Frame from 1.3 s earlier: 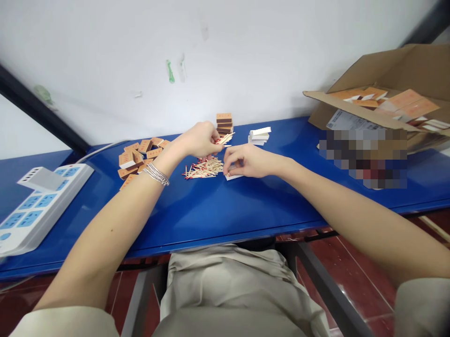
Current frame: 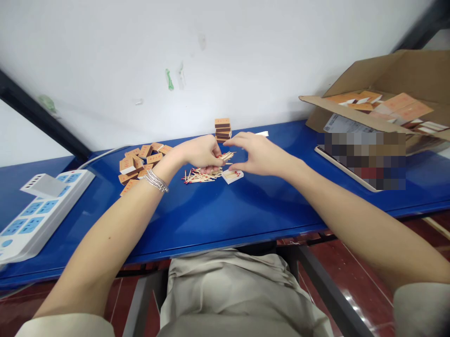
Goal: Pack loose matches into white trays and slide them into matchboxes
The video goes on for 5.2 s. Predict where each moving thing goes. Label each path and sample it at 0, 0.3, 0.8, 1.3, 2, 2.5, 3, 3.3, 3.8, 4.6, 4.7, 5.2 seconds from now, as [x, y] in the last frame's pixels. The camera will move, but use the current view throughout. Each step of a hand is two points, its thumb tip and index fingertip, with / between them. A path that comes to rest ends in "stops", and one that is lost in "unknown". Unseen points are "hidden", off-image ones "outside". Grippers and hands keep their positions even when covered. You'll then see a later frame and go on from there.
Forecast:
bunch of red-tipped matches: [226, 157] [226, 157] [221, 154] [229, 160] [225, 157] [216, 143] [216, 147] [218, 148] [221, 155] [235, 166] stops
left hand: [221, 167]/[215, 170] [220, 168]/[215, 171] [219, 165]/[210, 166] [225, 170]/[218, 172] [221, 167]/[214, 170] [214, 157]/[202, 159] [215, 160]/[203, 163] [216, 160]/[205, 163] [217, 166]/[208, 168] [235, 174]/[224, 173] [237, 175]/[224, 172] [233, 174]/[221, 172]
right hand: [231, 167]/[225, 151] [230, 168]/[225, 151] [221, 185]/[235, 171] [236, 184]/[228, 158] [236, 186]/[226, 162] [215, 182]/[229, 179] [224, 174]/[228, 178] [229, 168]/[231, 171] [233, 174]/[235, 174] [236, 173]/[234, 167] stops

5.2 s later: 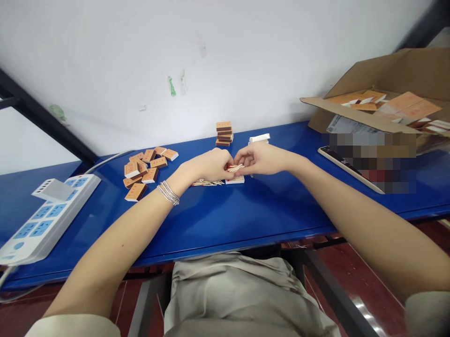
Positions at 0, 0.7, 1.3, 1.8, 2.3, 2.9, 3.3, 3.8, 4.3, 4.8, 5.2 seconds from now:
left hand: [235, 176]/[223, 175] [236, 180]/[227, 178] [227, 183]/[220, 181] [232, 182]/[223, 179] [227, 183]/[221, 177] [226, 181]/[222, 173] [225, 177]/[225, 173] [228, 177]/[233, 168] [231, 179]/[236, 172] stops
right hand: [236, 176]/[235, 170] [239, 179]/[236, 171] [243, 175]/[241, 171] [241, 176]/[243, 172] [241, 179]/[244, 177] [238, 178]/[243, 176] [242, 178]/[245, 171] [244, 182]/[244, 174] [242, 179]/[242, 176] [245, 177]/[243, 175] [245, 174]/[241, 172]

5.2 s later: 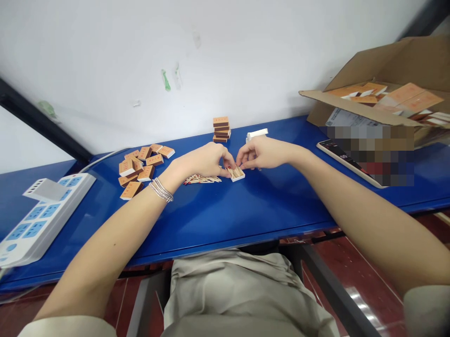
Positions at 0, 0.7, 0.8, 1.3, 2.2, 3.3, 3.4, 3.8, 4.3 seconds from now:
bunch of red-tipped matches: [236, 172] [235, 172] [235, 173] [234, 170] [230, 168] [219, 167] [219, 168] [220, 169] [218, 172]
white matchbox tray: [237, 174] [236, 174] [236, 175] [235, 172] [231, 170] [220, 168] [220, 169] [220, 172] [218, 174]
orange matchbox sleeve: [221, 120] [221, 120] [221, 120] [221, 120] [219, 121] [197, 170] [198, 171] [200, 173] [203, 175]
left hand: [230, 177]/[236, 170] [230, 175]/[231, 170] [230, 176]/[231, 170] [236, 176]/[235, 161] [219, 127]/[215, 113] [199, 180]/[197, 164] [199, 180]/[198, 164] [200, 183]/[199, 166] [203, 189]/[202, 167]
right hand: [242, 170]/[238, 168] [235, 176]/[239, 171] [235, 176]/[240, 172] [237, 177]/[240, 164] [235, 179]/[236, 167] [224, 179]/[223, 167] [224, 180]/[223, 168] [223, 182]/[222, 170] [218, 187]/[214, 169]

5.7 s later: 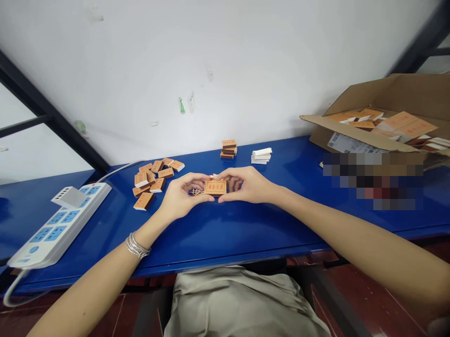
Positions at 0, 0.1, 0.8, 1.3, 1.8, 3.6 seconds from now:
orange matchbox sleeve: [215, 188] [215, 188] [215, 184] [218, 185] [243, 175] [279, 150]
left hand: [215, 201]/[210, 180] [215, 200]/[210, 181] [219, 197]/[211, 170] [219, 198]/[213, 170] [151, 202]/[212, 188] [207, 185]/[207, 176]
right hand: [220, 204]/[216, 182] [218, 204]/[214, 182] [209, 199]/[217, 179] [211, 199]/[210, 178] [241, 188]/[233, 175] [270, 158]/[276, 150]

